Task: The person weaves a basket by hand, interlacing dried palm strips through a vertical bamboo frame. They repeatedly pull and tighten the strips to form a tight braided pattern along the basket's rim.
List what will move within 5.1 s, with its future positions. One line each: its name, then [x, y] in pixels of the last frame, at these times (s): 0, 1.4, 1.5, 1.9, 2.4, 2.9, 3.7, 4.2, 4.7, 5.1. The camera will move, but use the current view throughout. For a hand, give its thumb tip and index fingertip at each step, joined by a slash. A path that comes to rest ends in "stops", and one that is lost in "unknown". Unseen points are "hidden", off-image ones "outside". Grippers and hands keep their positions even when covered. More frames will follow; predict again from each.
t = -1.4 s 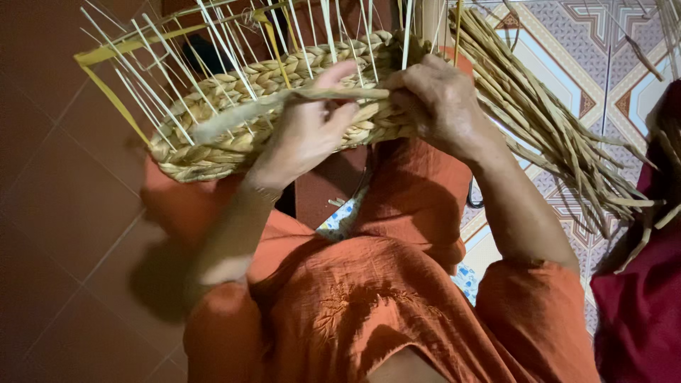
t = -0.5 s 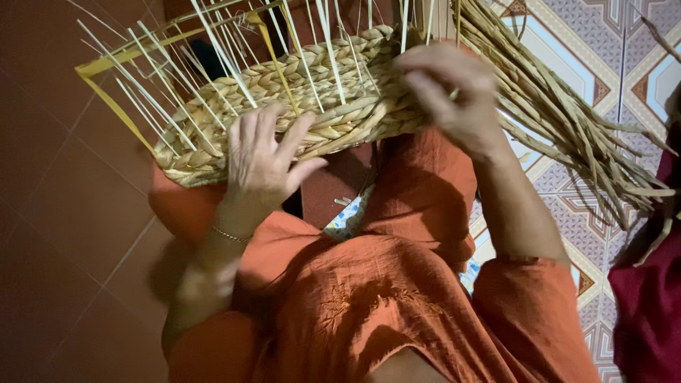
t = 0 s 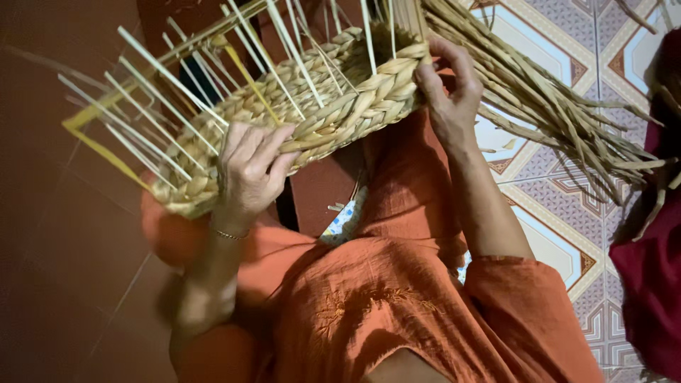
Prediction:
woven basket with upright ribs: [275, 101] [281, 101] [283, 99] [266, 95] [251, 98] [261, 93] [264, 94] [265, 94] [259, 93] [257, 94]
dried palm strip: hidden [430, 95] [372, 144] [116, 209] [238, 161] [263, 160] [128, 158] [207, 67] [300, 107] [282, 137]
left hand: [296, 153]/[291, 128] [350, 162]/[343, 129] [347, 146]/[346, 118] [5, 173]/[41, 152] [318, 94]/[312, 95] [356, 103]/[344, 92] [240, 123]/[218, 119] [331, 80]/[329, 88] [291, 101]/[285, 79] [274, 146]/[282, 140]
right hand: [425, 65]/[428, 45] [458, 142]/[452, 144] [412, 170]/[406, 171] [372, 102]/[369, 88] [359, 102]/[362, 96] [362, 79]/[369, 81] [342, 96]/[337, 83] [349, 86]/[348, 75] [345, 97]/[330, 85] [327, 69]/[334, 68]

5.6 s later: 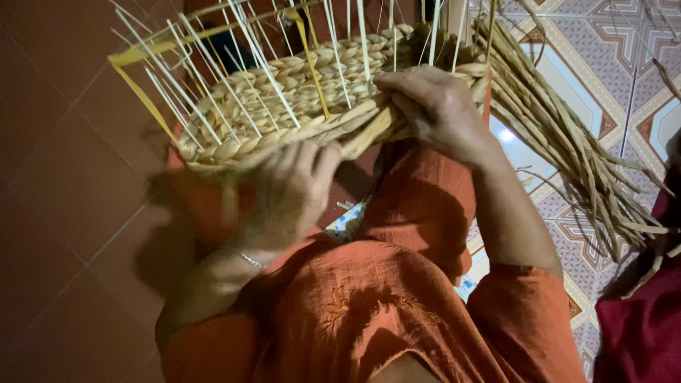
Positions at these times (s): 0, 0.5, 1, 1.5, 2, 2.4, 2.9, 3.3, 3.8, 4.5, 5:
dried palm strip: [309, 136] [269, 83] [294, 155] [252, 142] [304, 150] [265, 81] [275, 74] [307, 116] [316, 116] hidden hidden
dried palm strip: hidden hidden hidden hidden hidden hidden hidden [318, 200] [327, 183] [238, 60] outside
left hand: [332, 159]/[326, 149] [366, 91]/[361, 86] [357, 148]/[363, 128] [313, 147]/[308, 135] [329, 164]/[312, 142] [332, 113]/[338, 106] [326, 102]/[343, 100] [314, 134]/[291, 101] [320, 158]/[293, 130] [333, 108]/[335, 93] [321, 89]/[325, 60]
right hand: [386, 96]/[377, 83] [395, 104]/[394, 95] [383, 92]/[384, 90] [375, 83]/[382, 88] [359, 106]/[352, 87] [368, 100]/[373, 96] [371, 94]/[376, 90] [360, 115]/[358, 105] [355, 84]/[365, 73] [349, 97]/[356, 81] [331, 105]/[340, 97]

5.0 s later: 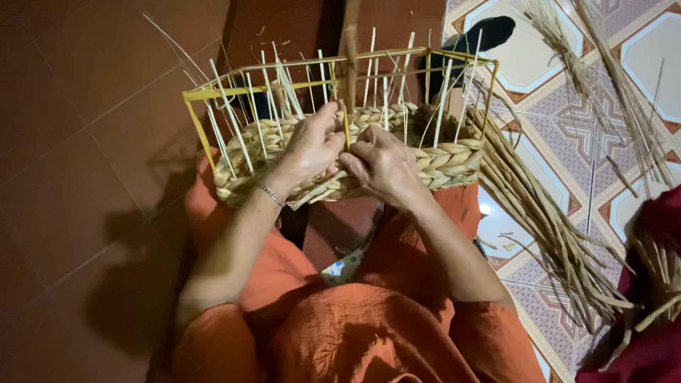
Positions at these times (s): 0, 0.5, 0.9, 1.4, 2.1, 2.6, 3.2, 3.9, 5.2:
dried palm strip: [350, 59] [388, 89] [358, 118] [284, 195] [199, 196] [239, 210] [238, 197] [249, 197] [283, 143]
left hand: [337, 140]/[343, 117] [311, 162]/[310, 133] [330, 170]/[327, 160] [261, 208]/[255, 188] [198, 172]/[246, 172] [207, 194]/[244, 200] [199, 185]/[235, 188] [283, 236]/[283, 228] [318, 176]/[332, 177]
right hand: [346, 154]/[354, 148] [355, 140]/[357, 131] [343, 147]/[352, 138] [345, 135]/[354, 130] [353, 184]/[351, 175] [357, 176]/[351, 161] [379, 176]/[378, 163] [367, 171]/[368, 141] [348, 150]/[345, 153]

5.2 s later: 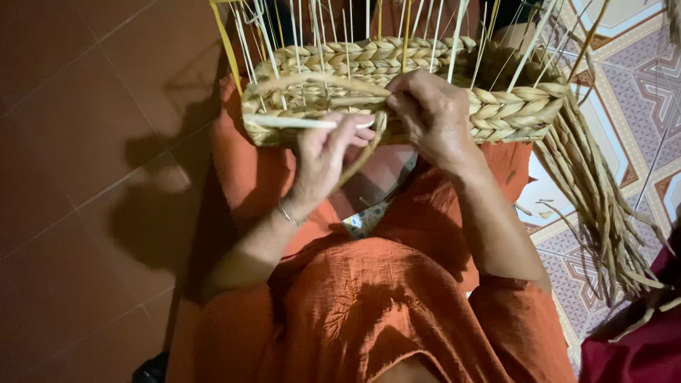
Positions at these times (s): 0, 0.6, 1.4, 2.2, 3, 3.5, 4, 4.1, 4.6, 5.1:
woven basket with upright ribs: [400, 74] [402, 77] [400, 84] [427, 63] [416, 79] [405, 81] [404, 79] [404, 77] [409, 81] [410, 81]
dried palm strip: [314, 79] [343, 109] hidden hidden hidden hidden hidden hidden hidden hidden
dried palm strip: hidden hidden hidden [429, 151] [341, 136] [282, 126] [280, 121] [279, 121] [246, 109] [282, 58]
left hand: [353, 121]/[368, 124] [338, 110]/[329, 108] [311, 116]/[308, 108] [424, 158]/[438, 135] [266, 125]/[250, 72] [371, 111]/[365, 108] [365, 113]/[375, 108] [355, 134]/[375, 122] [343, 111]/[344, 96] [358, 113]/[360, 119]
right hand: [391, 92]/[388, 95] [379, 97]/[392, 106] [539, 146]/[542, 143] [464, 173]/[460, 168] [426, 107]/[426, 99] [393, 113]/[401, 110] [392, 93]/[402, 94] [395, 91]/[409, 68] [381, 113]/[381, 105] [387, 95]/[386, 88]

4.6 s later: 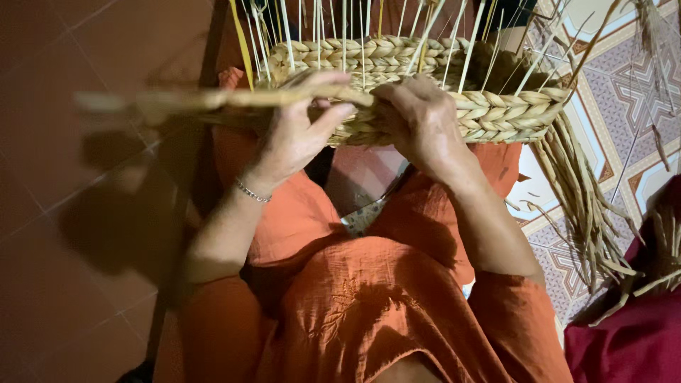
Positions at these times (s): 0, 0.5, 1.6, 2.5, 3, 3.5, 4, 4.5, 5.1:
dried palm strip: [245, 99] [284, 47] [278, 126] [284, 61] [316, 110] [285, 108] [272, 51] [270, 51] [302, 112]
left hand: [346, 104]/[348, 89] [361, 106]/[362, 113] [327, 145]/[320, 139] [300, 91]/[320, 106] [302, 118]/[287, 108] [323, 129]/[319, 121] [324, 100]/[324, 97] [303, 103]/[322, 108] [297, 116]/[282, 113]
right hand: [384, 107]/[385, 98] [391, 89]/[390, 81] [361, 88]/[355, 82] [367, 81]/[367, 86] [359, 82]/[360, 93] [348, 114]/[340, 91] [351, 102]/[355, 96] [359, 86]/[355, 89] [341, 86]/[351, 90]

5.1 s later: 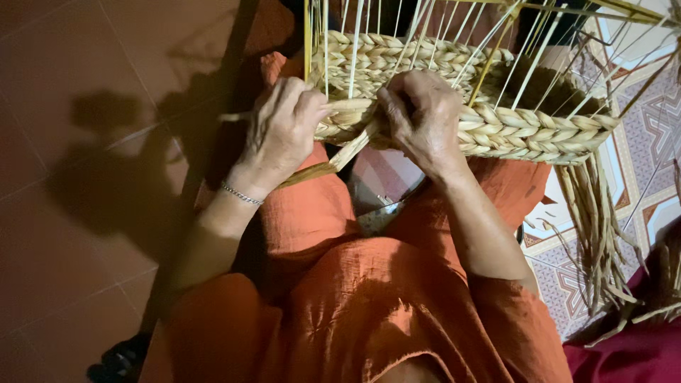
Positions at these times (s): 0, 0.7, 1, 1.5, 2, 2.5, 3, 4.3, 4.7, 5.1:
woven basket with upright ribs: [453, 81] [450, 85] [449, 85] [430, 85] [431, 84] [464, 90] [464, 90] [440, 77] [452, 79] [452, 76]
dried palm strip: [335, 107] [340, 96] [324, 98] [313, 95] [319, 97] [326, 92] hidden hidden hidden hidden
dried palm strip: hidden hidden hidden hidden [628, 163] [501, 183] [290, 75] [251, 100] [253, 104] [234, 126]
left hand: [329, 111]/[316, 106] [307, 90]/[296, 92] [295, 91]/[285, 94] [278, 88]/[269, 89] [287, 88]/[275, 88] [469, 164]/[481, 136] [147, 58]/[155, 37] [367, 110]/[361, 98] [352, 134]/[344, 104] [286, 109]/[286, 105]
right hand: [380, 87]/[390, 91] [573, 160]/[593, 156] [557, 166]/[566, 162] [556, 159]/[579, 158] [632, 188]/[633, 185] [536, 202]/[540, 204] [553, 213]/[570, 209] [381, 122]/[391, 120] [383, 85]/[395, 67] [361, 98]/[359, 79]

